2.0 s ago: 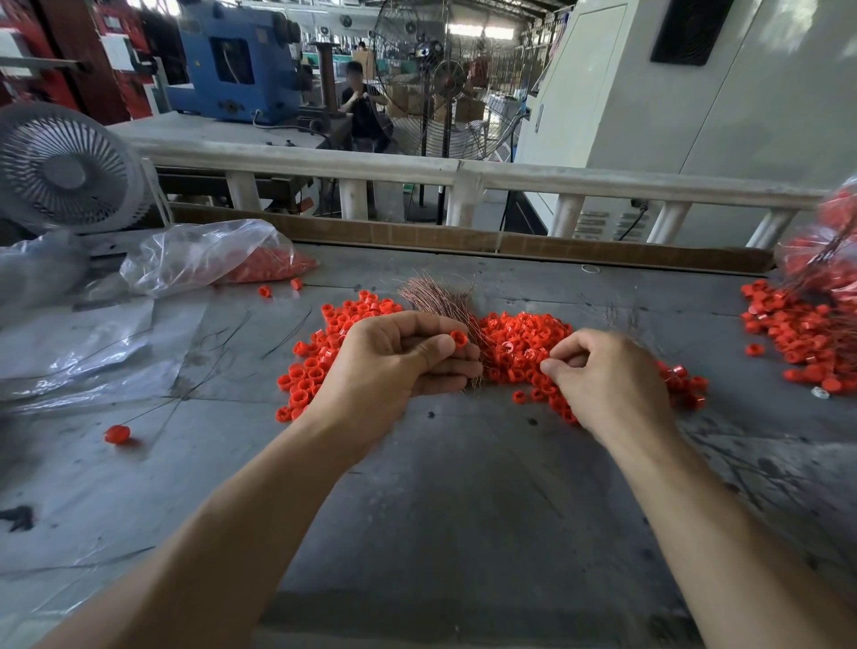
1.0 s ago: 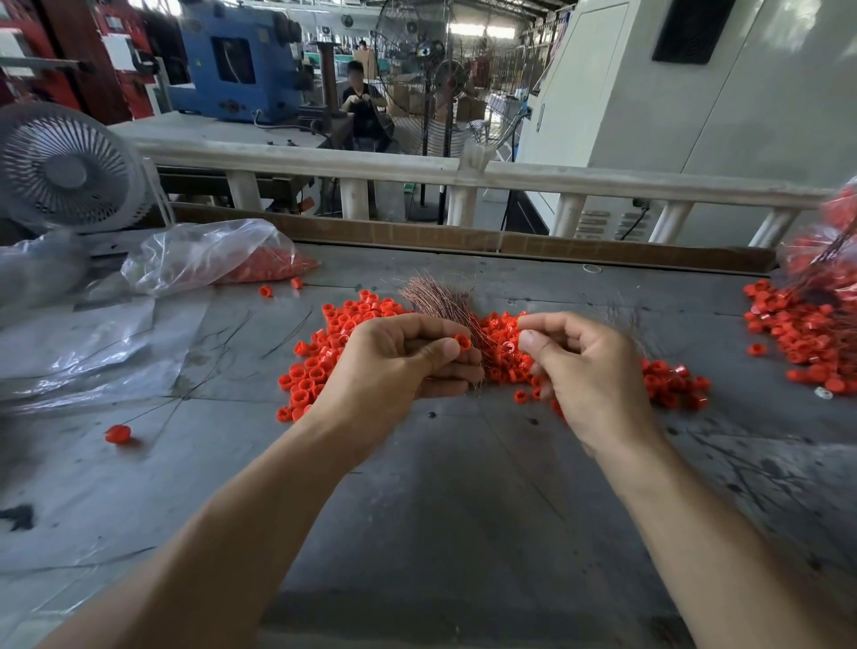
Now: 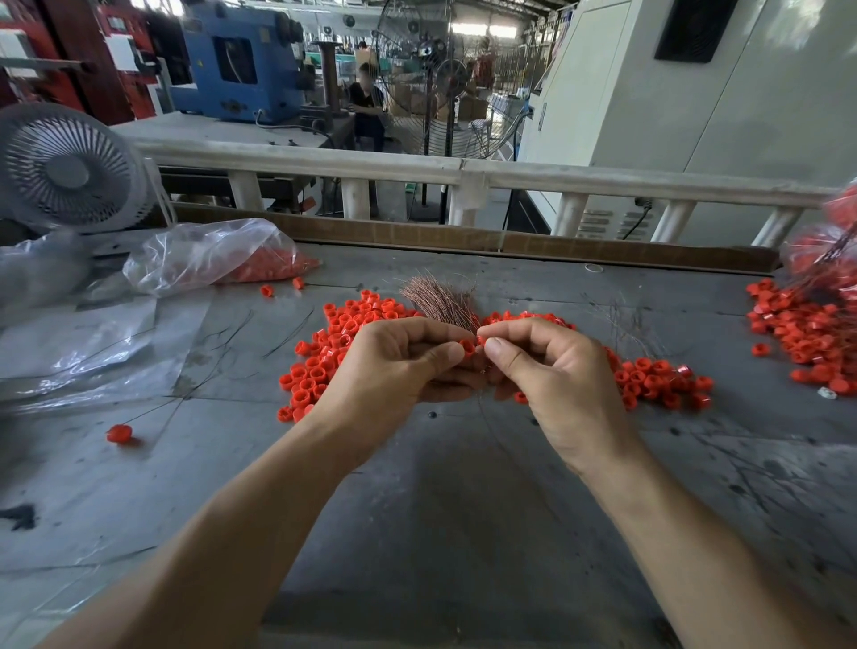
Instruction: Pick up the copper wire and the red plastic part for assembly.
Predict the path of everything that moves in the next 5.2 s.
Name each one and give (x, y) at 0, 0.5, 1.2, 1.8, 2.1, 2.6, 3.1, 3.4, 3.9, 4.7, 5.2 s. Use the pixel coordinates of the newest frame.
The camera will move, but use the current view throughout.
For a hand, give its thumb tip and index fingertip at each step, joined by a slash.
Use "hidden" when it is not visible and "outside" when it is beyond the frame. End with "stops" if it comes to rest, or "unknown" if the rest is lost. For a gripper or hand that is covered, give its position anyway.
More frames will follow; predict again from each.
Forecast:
red plastic cap: (467, 347) (470, 348) (464, 353) (461, 352) (460, 349) (468, 346) (466, 347) (453, 343) (448, 352) (440, 366) (605, 337)
small red plastic plug: (482, 340) (474, 345) (466, 352) (463, 350) (461, 347) (470, 345) (467, 345) (454, 343) (449, 352) (442, 366) (606, 337)
thin copper wire: (477, 391) (476, 396) (474, 398) (468, 385) (460, 370) (459, 353) (456, 348) (444, 336) (439, 339) (438, 336) (602, 314)
left hand: (455, 354)/(471, 345) (456, 355)/(471, 346) (453, 362)/(470, 355) (452, 357)/(465, 356) (451, 352)/(465, 357) (451, 350)/(468, 356) (447, 342)/(465, 363) (442, 325)/(466, 366) (438, 328)/(469, 350) (429, 326)/(440, 329) (422, 323)/(439, 334)
right hand: (489, 342)/(479, 333) (476, 350)/(473, 340) (471, 363)/(466, 350) (465, 365)/(459, 348) (465, 363)/(463, 349) (466, 353)/(475, 347) (469, 345)/(475, 350) (454, 347)/(456, 340) (445, 359)/(447, 348) (445, 376)/(440, 361) (608, 343)/(599, 329)

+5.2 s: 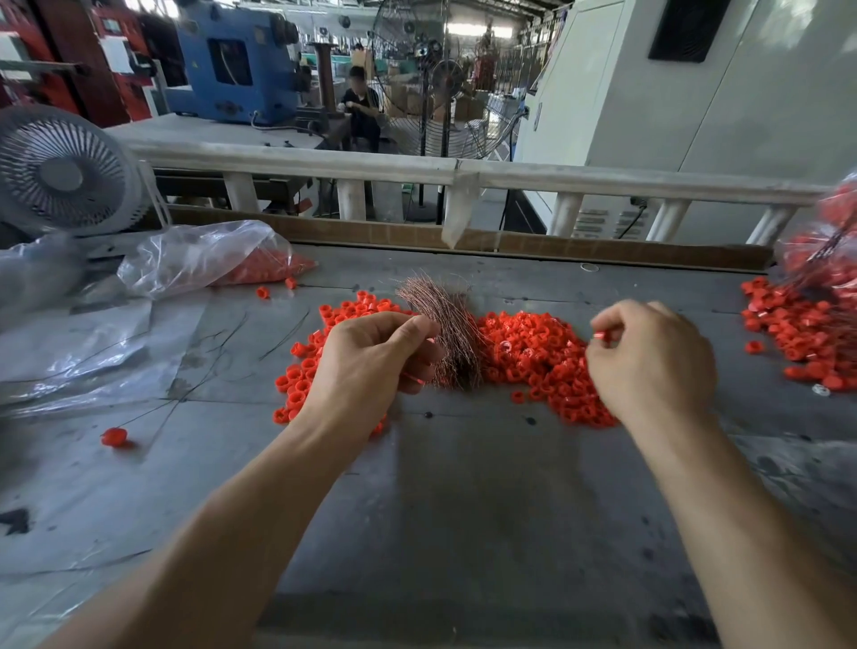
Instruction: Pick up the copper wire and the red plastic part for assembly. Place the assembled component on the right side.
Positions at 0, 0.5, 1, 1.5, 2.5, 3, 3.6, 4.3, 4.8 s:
thin copper wire: hidden hidden hidden hidden (455, 312) (476, 341) (474, 338) hidden hidden
left hand: (419, 322)/(436, 333) (402, 320)/(416, 342) (414, 365)/(402, 356) (414, 351)/(414, 354) (441, 328)/(450, 362) (462, 345)/(468, 383) (405, 363)/(401, 356) (410, 352)/(414, 357) (414, 354)/(416, 359)
right hand: (604, 340)/(596, 327) (657, 363)/(649, 349) (508, 356)/(514, 363) (492, 345)/(495, 354) (478, 324)/(465, 339) (488, 319)/(482, 325) (484, 339)/(475, 337) (544, 361)/(535, 371) (562, 349)/(545, 363)

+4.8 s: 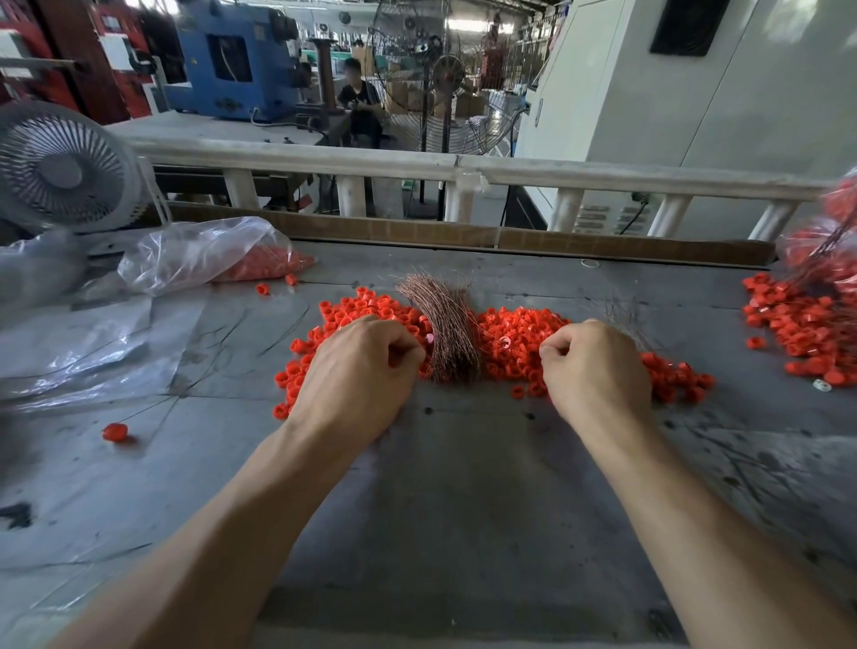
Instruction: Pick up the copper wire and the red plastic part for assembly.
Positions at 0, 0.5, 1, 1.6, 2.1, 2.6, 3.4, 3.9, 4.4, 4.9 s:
red plastic cap: hidden hidden hidden hidden hidden hidden hidden (448, 332) (456, 334) (466, 332)
left hand: (413, 349)/(415, 355) (430, 345)/(429, 355) (434, 351)/(434, 366) (437, 350)/(438, 368) (400, 357)/(397, 336) (403, 371)/(397, 360) (430, 350)/(431, 346) (447, 352)/(449, 320) (455, 352)/(456, 322) (456, 345)/(465, 318)
right hand: (561, 345)/(544, 358) (520, 331)/(514, 345) (551, 334)/(541, 350) (568, 365)/(570, 375) (524, 342)/(523, 357) (498, 342)/(494, 356) (493, 326)/(486, 343) (494, 326)/(482, 327) (477, 334)/(475, 344) (483, 333)/(480, 344)

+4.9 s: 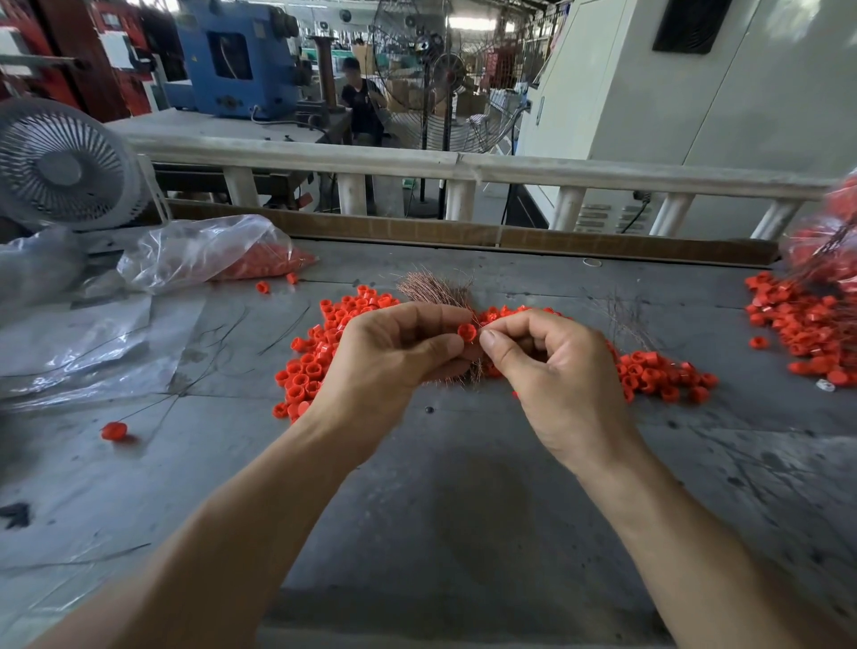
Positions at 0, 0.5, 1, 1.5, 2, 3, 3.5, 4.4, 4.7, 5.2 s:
thin copper wire: (477, 337) (477, 338) (480, 329) (478, 338) (466, 351) (481, 396) (481, 397) (475, 396) stops
red plastic cap: (466, 332) (465, 334) (460, 320) (456, 317) (450, 319) (470, 335) (471, 337) (471, 341) stops
small red plastic plug: hidden hidden hidden hidden hidden (482, 328) (478, 332) (474, 338) (470, 341) (468, 342)
left hand: (456, 345)/(466, 318) (452, 342)/(471, 318) (447, 330)/(464, 315) (443, 323)/(460, 313) (439, 326)/(453, 316) (457, 343)/(474, 330) (459, 350)/(474, 334) (455, 351)/(475, 337) (454, 353)/(475, 342) (453, 348)/(468, 343)
right hand: (483, 333)/(480, 345) (483, 332)/(478, 346) (496, 337)/(472, 329) (490, 351)/(469, 344) (522, 373)/(533, 382) (484, 335)/(484, 326) (481, 342)/(482, 333) (477, 349)/(478, 342) (474, 351)/(476, 346) (469, 364)/(467, 344)

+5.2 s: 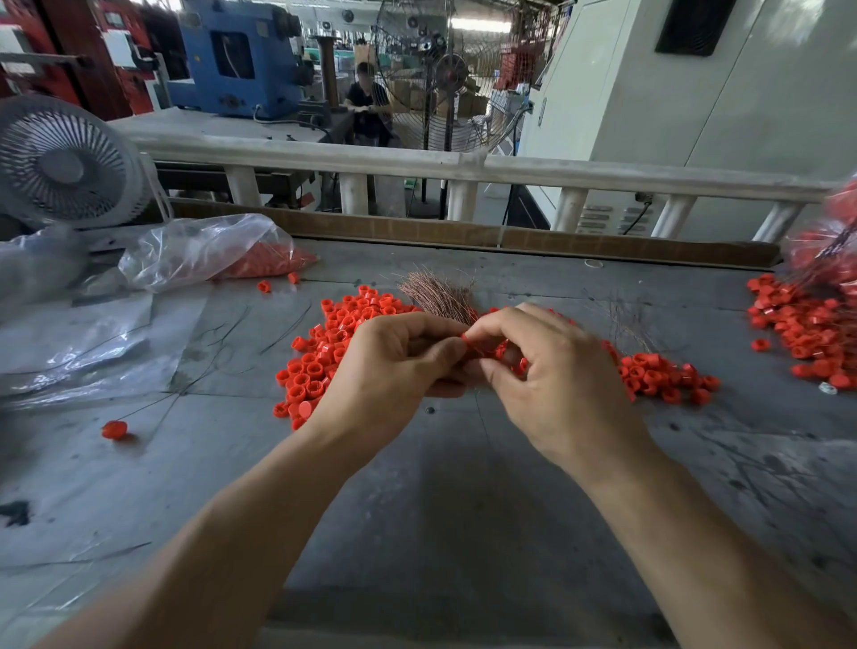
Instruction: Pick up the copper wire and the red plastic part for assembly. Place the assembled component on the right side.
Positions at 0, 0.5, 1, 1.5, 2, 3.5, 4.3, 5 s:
thin copper wire: (477, 399) (466, 364) (464, 341) (462, 326) (458, 319) (626, 325) hidden hidden
left hand: (456, 349)/(472, 343) (457, 342)/(471, 347) (454, 337)/(473, 356) (455, 332)/(471, 342) (447, 321)/(464, 333) (411, 319)/(428, 323) (399, 350)/(401, 344) (400, 336)/(401, 341)
right hand: (472, 364)/(470, 344) (473, 350)/(472, 340) (476, 339)/(481, 344) (465, 343)/(468, 327) (468, 343)/(466, 321) (636, 342)/(646, 338) (509, 353)/(502, 344) (483, 347)/(484, 305)

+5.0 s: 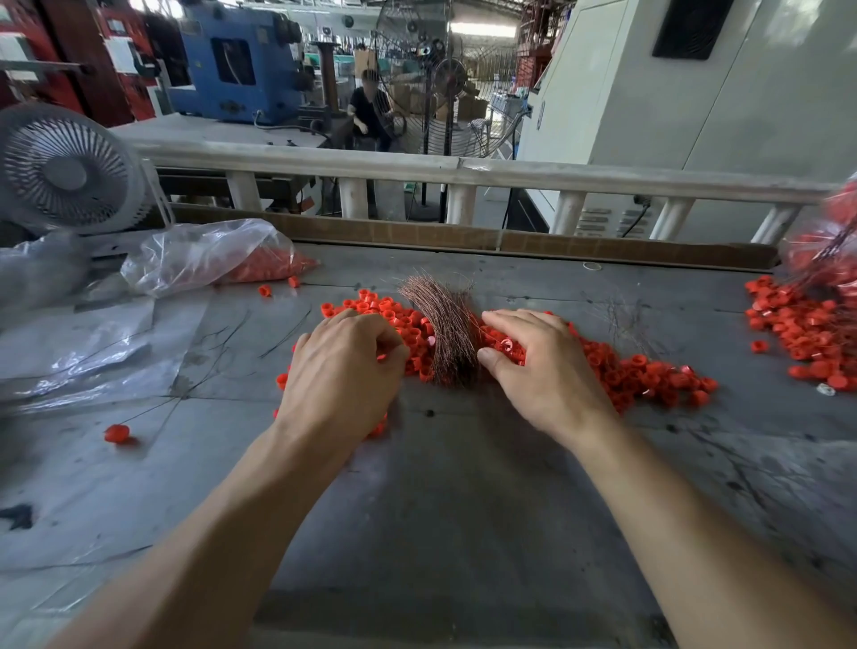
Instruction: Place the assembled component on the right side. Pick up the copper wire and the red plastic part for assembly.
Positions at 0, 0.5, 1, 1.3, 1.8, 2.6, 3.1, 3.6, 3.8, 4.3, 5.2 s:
thin copper wire: hidden (450, 330) (459, 324) (457, 333) (434, 332) (401, 337) (453, 338) (427, 376) (417, 368) (414, 360) (496, 323)
left hand: (398, 340)/(400, 345) (444, 342)/(447, 328) (460, 330)/(460, 335) (453, 327)/(454, 330) (428, 312)/(423, 324) (351, 281)/(358, 295) (312, 284)/(314, 292) (293, 297)/(291, 295) (307, 307)/(266, 301) (352, 316)/(319, 288) (313, 318)/(336, 296)
right hand: (481, 350)/(482, 309) (490, 322)/(472, 311) (468, 334)/(458, 295) (450, 342)/(445, 311) (452, 352)/(436, 346) (454, 389)/(445, 390) (495, 341)/(496, 356) (432, 388)/(428, 374) (425, 388)/(412, 358) (423, 362)/(418, 356) (507, 325)/(502, 318)

